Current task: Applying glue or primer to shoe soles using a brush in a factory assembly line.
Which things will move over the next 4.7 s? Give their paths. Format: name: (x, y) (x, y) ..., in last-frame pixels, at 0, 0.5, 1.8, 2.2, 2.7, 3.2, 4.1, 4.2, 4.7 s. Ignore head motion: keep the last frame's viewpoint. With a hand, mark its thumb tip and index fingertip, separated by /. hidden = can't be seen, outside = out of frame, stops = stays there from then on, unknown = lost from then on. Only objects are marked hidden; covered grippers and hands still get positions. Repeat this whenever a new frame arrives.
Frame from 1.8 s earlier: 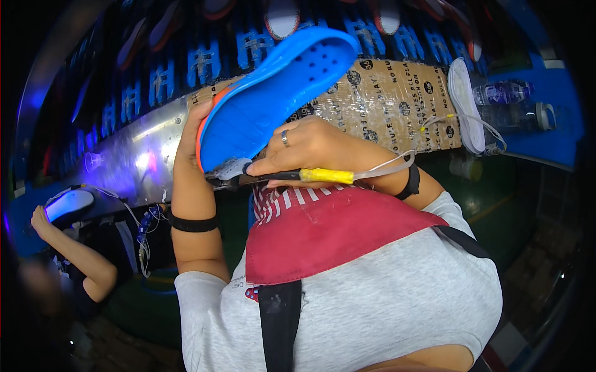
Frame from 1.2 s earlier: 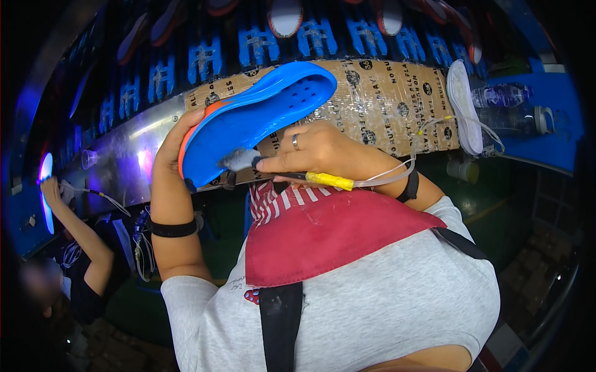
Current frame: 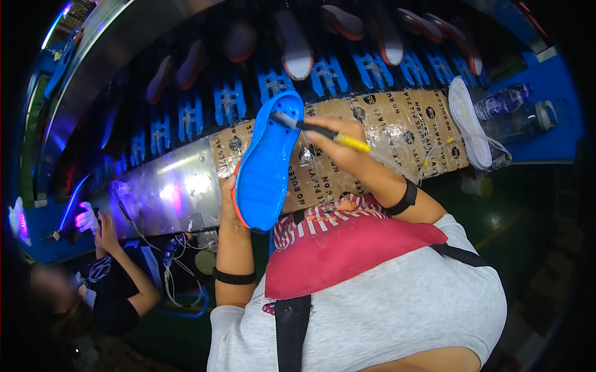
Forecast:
glue brush with yellow-taped handle and feed tube: (321, 132) (357, 126) (353, 136) (347, 129) (345, 134) (354, 140) (297, 191) (304, 166) (295, 202)
blue shoe sole with orange trim: (267, 160) (123, 129) outside outside hidden hidden hidden hidden hidden
blue shoe sole with orange trim: (60, 51) (60, 51) (60, 64) (53, 77) (60, 122) (154, 138) (260, 142) (261, 146) (239, 133)
left hand: (232, 171)/(264, 157) (114, 186)/(133, 116) (63, 78)/(45, 87) (56, 80)/(47, 87) (57, 172)/(56, 132) (152, 163)/(189, 122) (263, 167)/(288, 154) (256, 167)/(284, 153) (245, 159)/(276, 144)
right hand: (307, 143)/(304, 129) (345, 135)/(342, 118) (345, 142)/(342, 128) (340, 135)/(336, 123) (340, 140)/(335, 128) (350, 148)/(345, 133) (285, 187)/(275, 174) (289, 169)/(284, 153) (286, 199)/(277, 190)

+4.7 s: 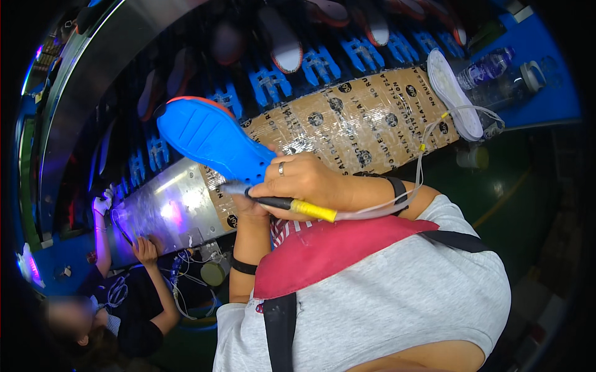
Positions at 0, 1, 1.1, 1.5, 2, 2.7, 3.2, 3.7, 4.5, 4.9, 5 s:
glue brush with yellow-taped handle and feed tube: (277, 202) (294, 207) (290, 206) (289, 198) (302, 193) (305, 153) (276, 164) (258, 184) (267, 195) (274, 197) (274, 211)
blue shoe sole with orange trim: (219, 142) (253, 134) (255, 135) (266, 159) (262, 170) (236, 175) (245, 163) (224, 148) (187, 158) (172, 158) (176, 154)
left hand: (229, 166)/(257, 147) (223, 155)/(243, 149) (227, 153)/(246, 151) (248, 162)/(261, 167) (240, 173)/(249, 181) (202, 196)/(233, 167) (225, 187)/(248, 159) (210, 185)/(236, 144) (180, 195)/(196, 146) (168, 201)/(181, 147) (169, 201)/(182, 145)
right hand: (269, 200)/(258, 192) (289, 214)/(269, 212) (289, 211)/(269, 211) (291, 204)/(271, 206) (299, 202)/(281, 199) (299, 168)/(285, 152) (266, 173)/(256, 158) (248, 193)/(240, 179) (261, 216)/(245, 204) (267, 215)/(249, 200) (269, 223)/(250, 210)

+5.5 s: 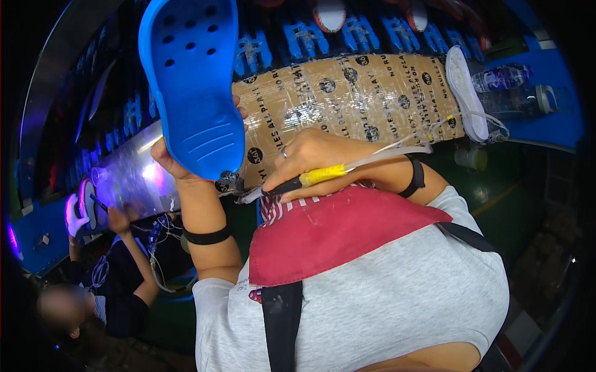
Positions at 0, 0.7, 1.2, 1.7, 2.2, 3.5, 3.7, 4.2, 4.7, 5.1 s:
glue brush with yellow-taped handle and feed tube: (293, 183) (291, 186) (288, 178) (291, 126) (283, 147) (344, 97) (325, 98) (298, 65) (274, 49) (289, 61)
blue shoe sole with orange trim: (196, 88) (269, 121) (250, 131) (260, 126) (249, 126) hidden hidden hidden hidden hidden
left hand: (155, 141)/(206, 82) (225, 104)/(249, 105) (213, 119)/(233, 119) (220, 129)/(255, 119) (218, 135)/(248, 118) (74, 70)/(71, 62) unknown
right hand: (286, 199)/(266, 189) (288, 183)/(269, 187) (285, 180)/(268, 179) (280, 142)/(272, 129) (279, 150)/(270, 134) (334, 103)/(331, 87) (316, 106)/(312, 90) (288, 73)/(287, 59) (261, 58)/(260, 45) (280, 68)/(278, 53)

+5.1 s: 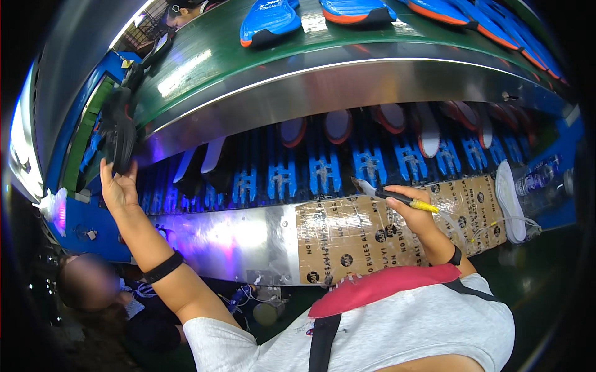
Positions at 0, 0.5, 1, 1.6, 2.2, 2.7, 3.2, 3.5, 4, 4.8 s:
glue brush with yellow-taped handle and feed tube: (395, 196) (411, 200) (391, 228) (333, 231) (345, 245) (380, 237) (373, 242) (350, 259) (359, 269) (348, 207)
black shoe sole with red accent: (118, 130) (256, 215) (338, 240) (337, 244) (343, 247) (344, 242) stops
left hand: (112, 159)/(108, 154) (245, 260)/(236, 237) (318, 270)/(316, 257) (319, 270)/(317, 257) (321, 268)/(321, 257) (320, 265)/(320, 256) (320, 266)/(319, 255) (323, 265)/(321, 256) stops
right hand: (388, 202)/(388, 188) (419, 196)/(404, 191) (392, 221)/(380, 218) (329, 229)/(331, 224) (343, 243)/(345, 237) (375, 236)/(367, 235) (368, 239)/(362, 235) (347, 259)/(350, 250) (356, 270)/(358, 261) (343, 206)/(339, 200)

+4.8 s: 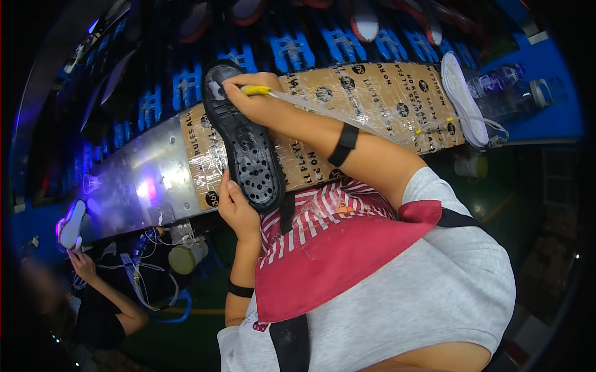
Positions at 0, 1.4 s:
glue brush with yellow-taped handle and feed tube: (237, 90) (280, 103)
right hand: (228, 88)/(226, 86) (287, 89)/(274, 100)

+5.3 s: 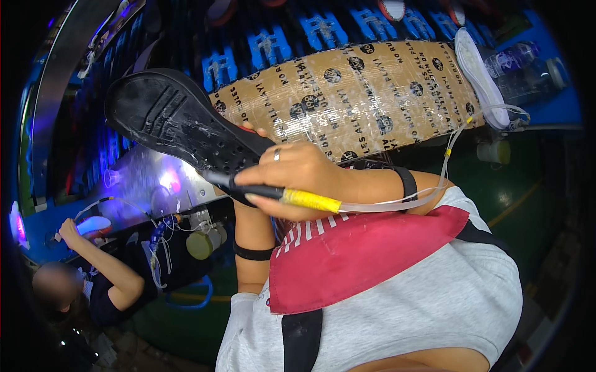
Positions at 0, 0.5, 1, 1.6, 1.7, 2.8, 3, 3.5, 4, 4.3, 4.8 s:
glue brush with yellow-taped handle and feed tube: (270, 192) (273, 202) (288, 192) (307, 202) (308, 200) (317, 180) (325, 181) (323, 132) (324, 117) (303, 126) (230, 137)
black shoe sole with red accent: hidden hidden (164, 130) (275, 130) (278, 128) (276, 157) (273, 157) (217, 116) (230, 147) (238, 146) (256, 135)
right hand: (257, 198)/(243, 186) (263, 206)/(249, 194) (280, 219)/(262, 204) (303, 205)/(284, 205) (302, 206)/(285, 206) (314, 187)/(292, 185) (319, 190)/(301, 187) (318, 152)/(302, 133) (316, 134)/(304, 112) (284, 137)/(273, 122) (231, 134)/(234, 123)

